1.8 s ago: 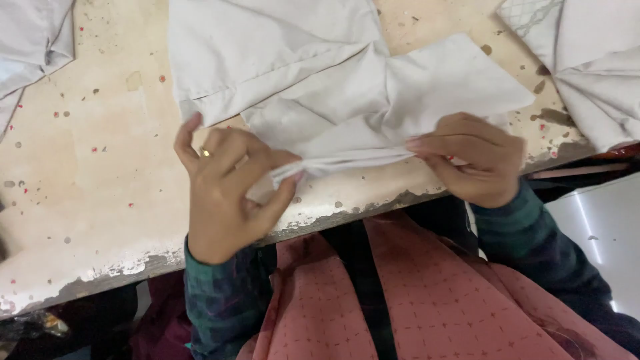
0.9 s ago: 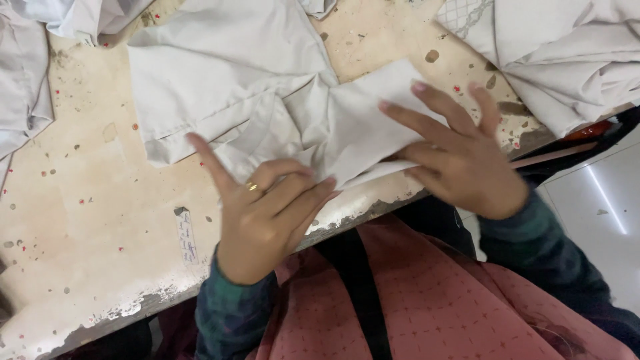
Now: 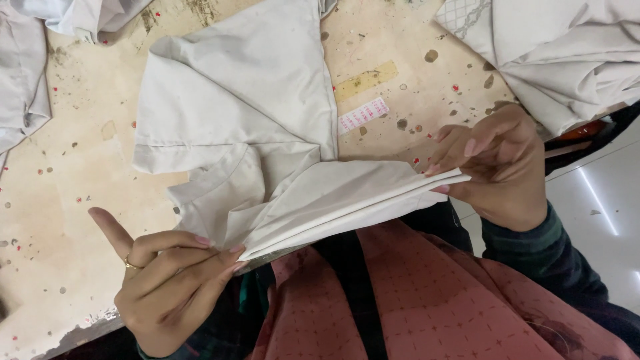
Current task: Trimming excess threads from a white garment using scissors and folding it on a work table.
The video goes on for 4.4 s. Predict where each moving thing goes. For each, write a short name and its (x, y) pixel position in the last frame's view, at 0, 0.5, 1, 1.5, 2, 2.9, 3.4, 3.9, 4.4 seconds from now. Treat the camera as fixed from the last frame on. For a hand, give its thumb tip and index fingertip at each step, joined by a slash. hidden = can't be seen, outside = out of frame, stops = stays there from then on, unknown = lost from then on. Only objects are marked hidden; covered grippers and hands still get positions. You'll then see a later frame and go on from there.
off-white garment with patterned trim: (280, 150) (280, 146) (275, 142) (270, 144) (269, 145) (266, 150) (271, 150) stops
left hand: (234, 250)/(237, 259) (235, 236)/(234, 236) (235, 211)/(237, 215) (253, 240)/(256, 244) (262, 247)/(266, 248) (213, 260)/(214, 260) (208, 255)/(203, 257) (207, 257)/(210, 255) (210, 253)/(218, 253)
right hand: (432, 191)/(475, 154) (427, 157)/(436, 148) (431, 183)/(432, 168) (428, 257)/(426, 254) (382, 158)/(375, 157) (409, 153)/(397, 161) (400, 185)/(447, 178) (403, 192)/(399, 185) (412, 195)/(419, 186)

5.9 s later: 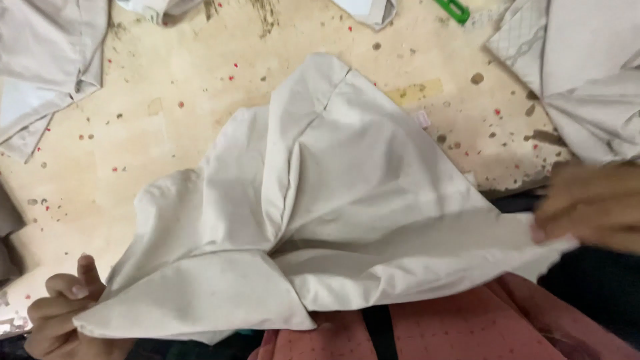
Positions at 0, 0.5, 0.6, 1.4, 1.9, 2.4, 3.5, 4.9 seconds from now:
off-white garment with patterned trim: (310, 220) (266, 215) (267, 215) (307, 239) (333, 196) (333, 192) (332, 198) (318, 215)
left hand: (112, 299)/(93, 313) (115, 334)/(113, 329) (111, 330)/(111, 326) (69, 275)/(49, 270) (158, 208)/(159, 204) (246, 195)/(243, 170) (266, 196)/(254, 194) (185, 217)/(181, 219)
right hand: (562, 179)/(533, 179) (344, 91)/(345, 69) (346, 88)/(349, 75) (579, 119)/(577, 101) (464, 117)/(464, 102) (452, 113)/(450, 104) (449, 111)/(448, 103) (479, 147)/(483, 138)

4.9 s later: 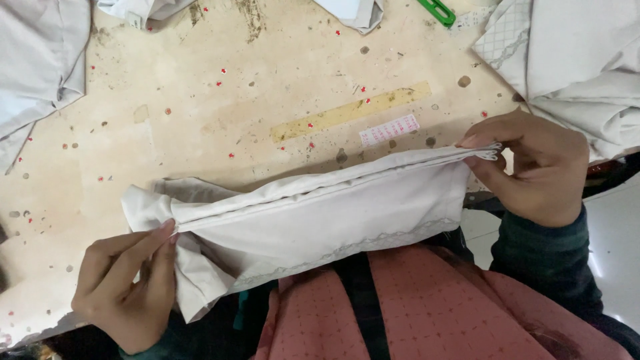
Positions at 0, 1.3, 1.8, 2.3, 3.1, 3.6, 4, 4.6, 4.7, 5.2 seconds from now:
off-white garment with patterned trim: (305, 220) (300, 225) (237, 120) (279, 135) (244, 165) (328, 166) (389, 115) outside outside outside
left hand: (168, 225)/(163, 227) (154, 240)/(148, 244) (96, 255)/(98, 248) (225, 235)/(235, 212) (144, 240)/(129, 259) (325, 253)/(327, 228) (132, 261)/(83, 265) (156, 229)/(125, 228) (167, 224)/(139, 222) (169, 219)/(130, 216)
right hand: (467, 148)/(471, 139) (473, 146)/(474, 138) (490, 95)/(496, 101) (304, 272)/(259, 241) (380, 157)/(384, 115) (386, 163)/(378, 120) (587, 75)/(616, 7) unknown

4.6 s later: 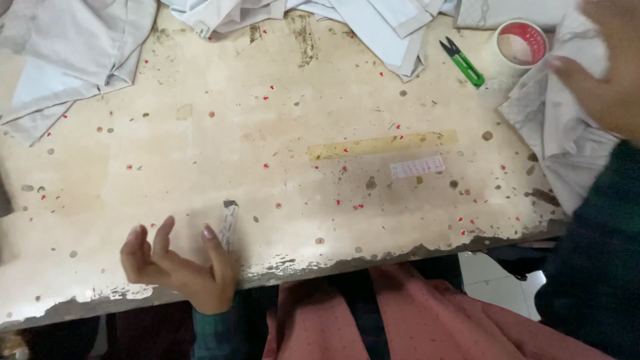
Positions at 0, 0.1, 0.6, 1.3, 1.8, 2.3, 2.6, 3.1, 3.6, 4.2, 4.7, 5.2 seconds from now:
off-white garment with patterned trim: (575, 81) (597, 68) (597, 68) (597, 68) hidden hidden hidden hidden hidden hidden hidden hidden
beige garment with white lining and label: (225, 14) (225, 14) (225, 14) (367, 194) (375, 136) (325, 83) (307, 127) (309, 146) (310, 160) stops
left hand: (200, 228)/(172, 223) (210, 225)/(185, 219) (211, 220)/(177, 211) (246, 217)/(248, 204) (243, 150)/(277, 123) (151, 154)/(162, 135) (234, 237)/(251, 204) (278, 242)/(264, 201) (227, 221)/(230, 225) (223, 199)/(221, 197) (173, 214)/(210, 191) (258, 229)/(245, 214)

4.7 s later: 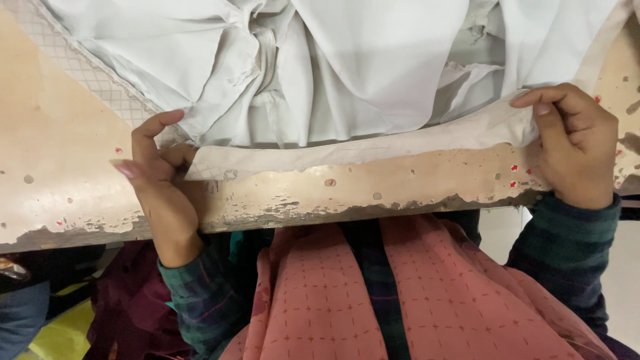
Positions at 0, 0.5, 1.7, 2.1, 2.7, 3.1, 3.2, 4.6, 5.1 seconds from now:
beige garment with white lining and label: (330, 78) (330, 75) (287, 80) (271, 88) (311, 86) (319, 91) (317, 91) (337, 74) (312, 75)
left hand: (113, 164)/(178, 117) (249, 175)/(231, 153) (102, 145)/(107, 190) (374, 186)/(378, 139) (269, 213)/(251, 208) (262, 197)/(270, 216) (265, 195)/(275, 213) (224, 174)/(197, 138) (351, 165)/(362, 122)
right hand: (542, 98)/(520, 104) (545, 99)/(522, 100) (477, 133)/(485, 122) (427, 160)/(418, 146) (594, 60)/outside outside outside (539, 75)/(571, 10) (464, 96)/(459, 72)

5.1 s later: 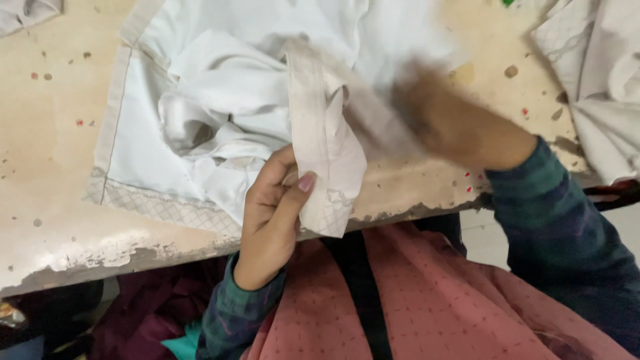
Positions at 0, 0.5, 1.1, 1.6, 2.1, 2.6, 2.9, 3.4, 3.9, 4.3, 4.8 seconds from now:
beige garment with white lining and label: (270, 110) (271, 119) (279, 128) (276, 129) (275, 131) (280, 133) stops
green thread snips: (508, 2) (467, 94) (409, 224) (405, 218) (405, 219) (410, 220) (415, 217) (408, 231) (407, 230) (406, 232) (412, 233)
left hand: (307, 177)/(313, 142) (303, 180)/(320, 145) (348, 194)/(351, 211) (349, 200)/(356, 209) (349, 203)/(356, 210) (352, 204)/(359, 216) stops

